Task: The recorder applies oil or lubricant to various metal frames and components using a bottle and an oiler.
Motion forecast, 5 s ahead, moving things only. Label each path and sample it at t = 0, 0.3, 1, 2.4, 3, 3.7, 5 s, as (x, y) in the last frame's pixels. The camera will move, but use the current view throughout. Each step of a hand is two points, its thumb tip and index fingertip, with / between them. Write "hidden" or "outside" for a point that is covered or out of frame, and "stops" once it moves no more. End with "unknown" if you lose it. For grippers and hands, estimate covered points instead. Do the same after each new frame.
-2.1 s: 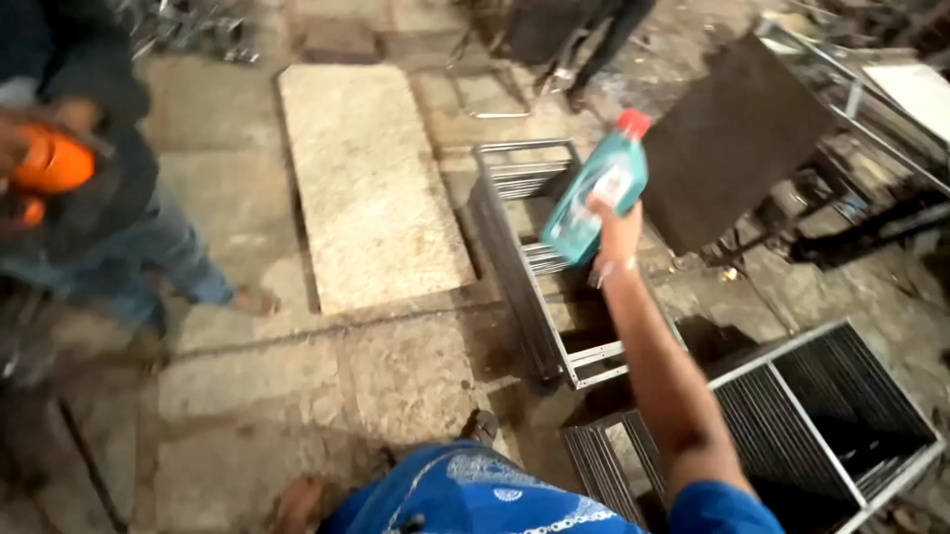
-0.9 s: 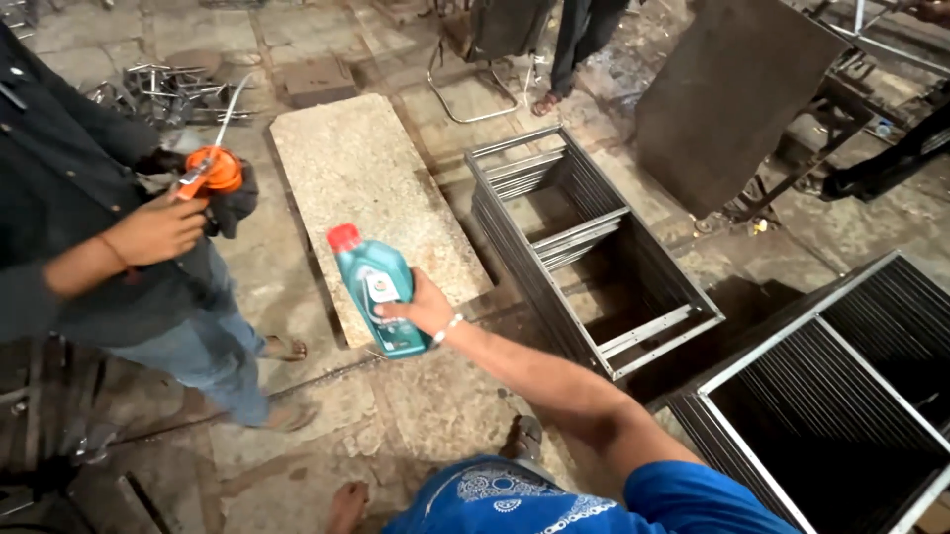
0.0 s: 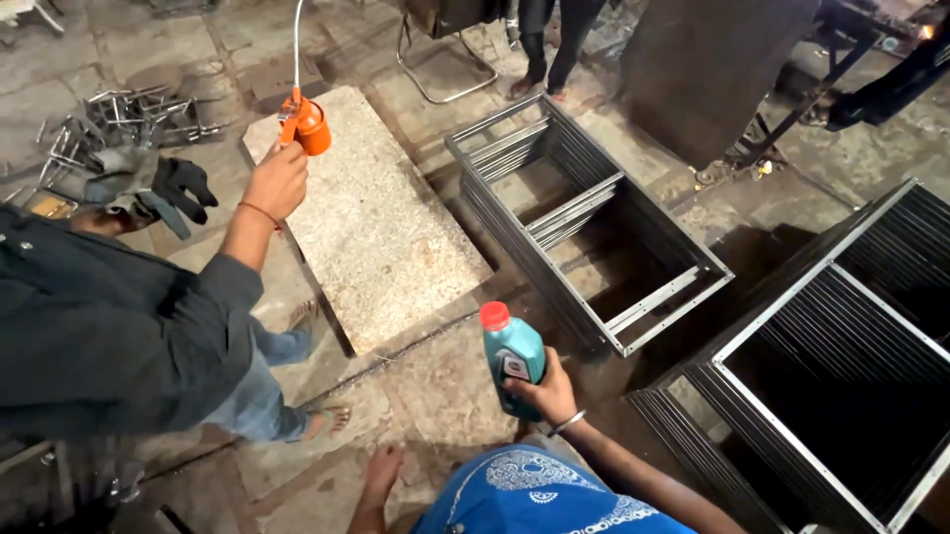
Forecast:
teal oil bottle with red cap: (514, 360) (526, 331) (571, 285) (578, 310) (573, 313) (558, 328) (580, 332)
left hand: (403, 440)/(402, 449) (437, 438)/(432, 448) (455, 413)/(450, 412) (470, 435)/(458, 444) (485, 438)/(476, 448) (528, 322)/(496, 303) (584, 321)/(546, 296)
right hand: (508, 382)/(531, 351) (525, 353)/(541, 321) (569, 301)/(577, 276) (578, 328)/(588, 300) (577, 337)/(583, 304) (573, 353)/(575, 313) (580, 358)/(581, 315)

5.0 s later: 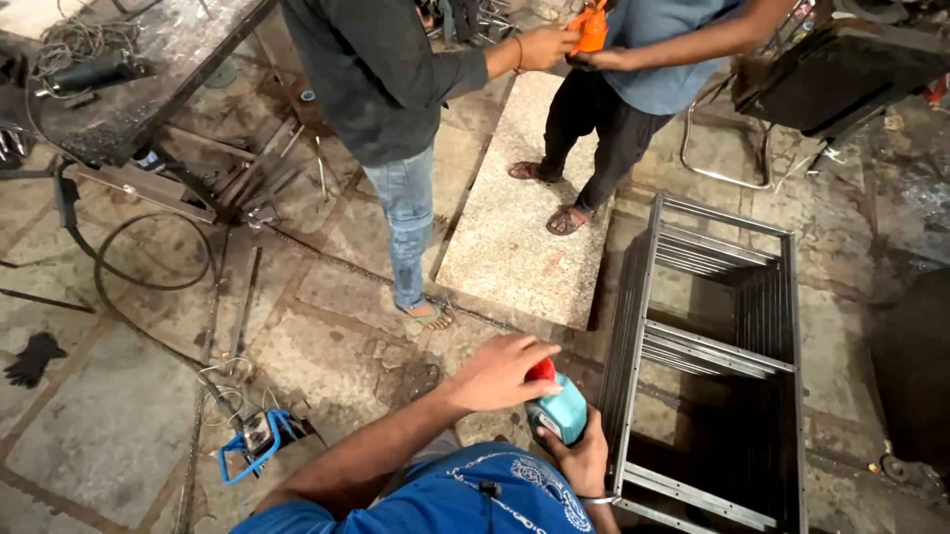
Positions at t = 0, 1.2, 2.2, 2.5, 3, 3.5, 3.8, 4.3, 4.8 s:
teal oil bottle with red cap: (557, 406) (559, 405) (552, 408) (566, 406) (564, 397) (572, 396) stops
right hand: (540, 430)/(580, 404) (540, 432)/(576, 406) (543, 441)/(577, 416) (544, 436)/(579, 408) (547, 424)/(581, 397) (552, 422)/(587, 397) stops

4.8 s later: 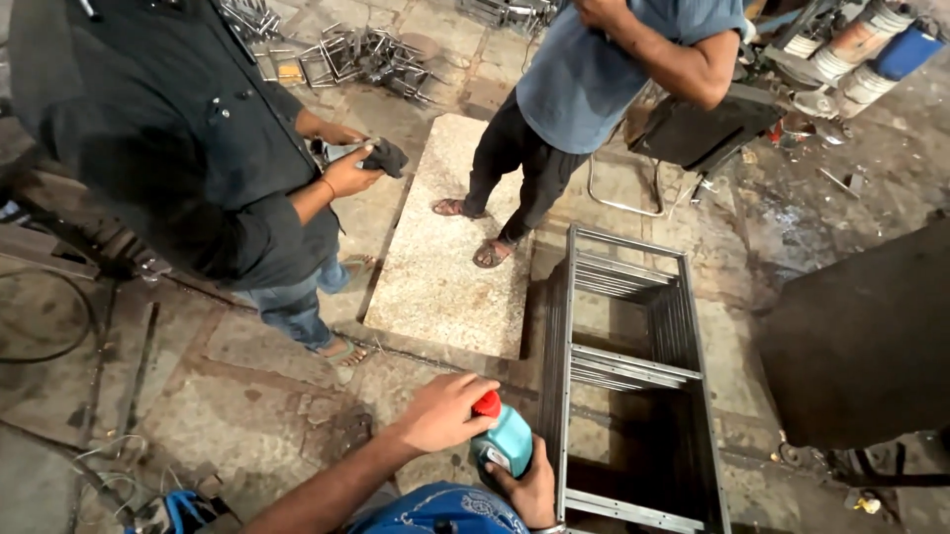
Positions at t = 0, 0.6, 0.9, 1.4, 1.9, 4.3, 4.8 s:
teal oil bottle with red cap: (503, 439) (502, 446) (498, 446) (497, 434) (504, 439) (521, 328) (566, 372)
left hand: (492, 424)/(494, 385) (491, 429)/(492, 388) (487, 430)/(487, 390) (514, 285)/(512, 247) (570, 81)/(558, 38) (515, 21)/outside (398, 368)/(392, 355)
right hand: (489, 466)/(523, 434) (487, 470)/(522, 440) (484, 472)/(516, 441) (484, 466)/(519, 436) (489, 469)/(525, 439) (497, 338)/(533, 337) (544, 390)/(579, 384)

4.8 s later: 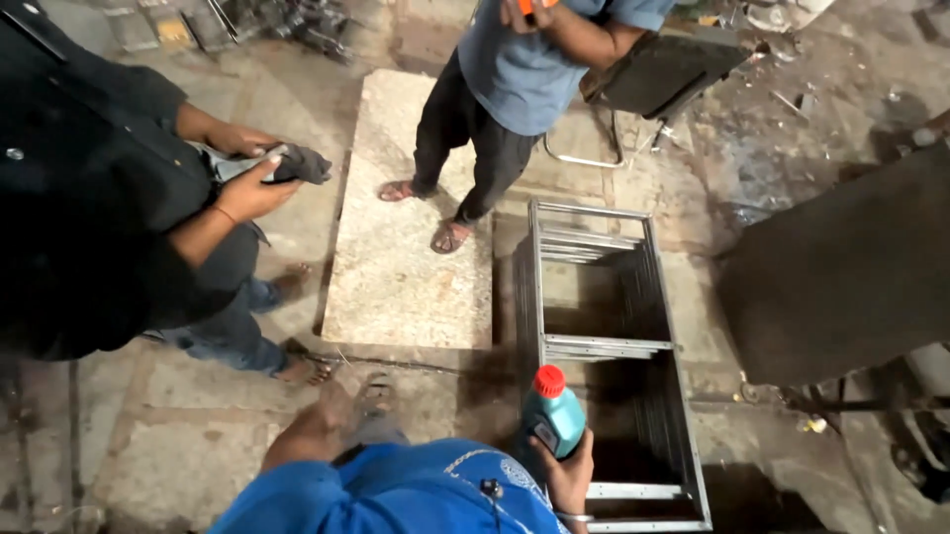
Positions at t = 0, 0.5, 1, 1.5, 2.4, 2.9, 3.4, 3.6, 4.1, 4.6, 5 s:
teal oil bottle with red cap: (552, 415) (536, 423) (544, 407) (505, 357) (466, 319) (495, 330) (498, 335) (495, 331) (499, 347) (492, 345) (499, 356)
left hand: (368, 404)/(360, 386) (400, 401)/(393, 392) (449, 89)/(445, 80) (436, 304)/(435, 312) (533, 16)/(507, 2) unknown
right hand: (531, 441)/(566, 425) (523, 453)/(556, 430) (522, 428)/(558, 415) (483, 374)/(521, 367) (445, 338)/(482, 322) (470, 345)/(509, 337) (474, 348)/(512, 344) (474, 348)/(511, 339) (479, 367)/(514, 356) (471, 365)/(508, 350) (476, 377)/(512, 365)

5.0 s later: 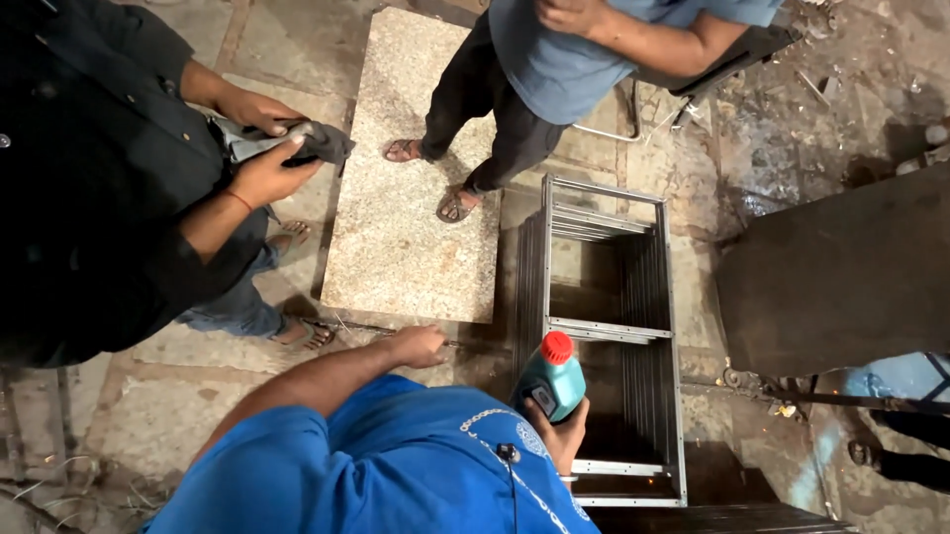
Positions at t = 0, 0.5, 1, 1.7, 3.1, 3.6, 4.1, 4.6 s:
teal oil bottle with red cap: (551, 378) (545, 375) (541, 372) (542, 370) (539, 371) (536, 373) (532, 376) (520, 375)
left hand: (445, 361)/(444, 343) (445, 361)/(441, 343) (439, 367)/(438, 352) (437, 369)/(438, 351) (434, 371)/(433, 358) (443, 373)/(439, 360) (435, 376)/(432, 360) (471, 280)/(461, 290)
right hand: (528, 400)/(562, 387) (525, 396)/(561, 383) (522, 395)/(557, 381) (523, 394)/(558, 381) (518, 396)/(555, 380) (516, 398)/(553, 381) (512, 401)/(551, 384) (507, 402)/(546, 378)

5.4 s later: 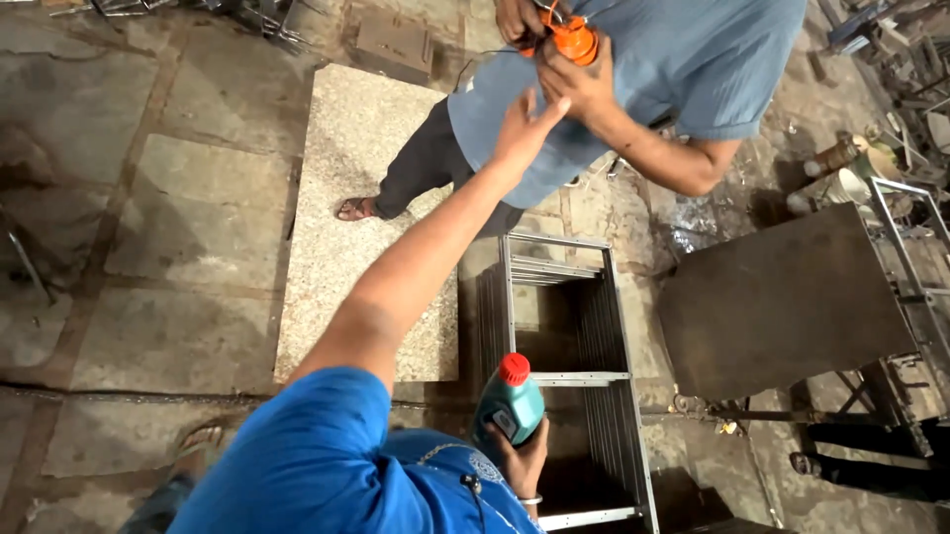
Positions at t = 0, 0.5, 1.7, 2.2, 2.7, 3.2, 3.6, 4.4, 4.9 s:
teal oil bottle with red cap: (509, 403) (524, 357) (541, 345) (504, 344) (399, 309) (245, 205) (101, 81) outside outside
orange pump oil can: (573, 43) (574, 43) (522, 48) (363, 202) (210, 343) (118, 267) outside outside outside
left hand: (562, 104)/(541, 99) (593, 58)/(556, 30) (550, 30)/(513, 24) (374, 184)/(361, 177) (199, 320)/(190, 324) (82, 241)/(84, 246) outside outside outside
right hand: (490, 427)/(525, 405) (511, 381)/(539, 359) (535, 368)/(559, 344) (503, 371)/(522, 339) (402, 339)/(417, 301) (232, 228)/(261, 193) (81, 97)/(110, 67) outside outside

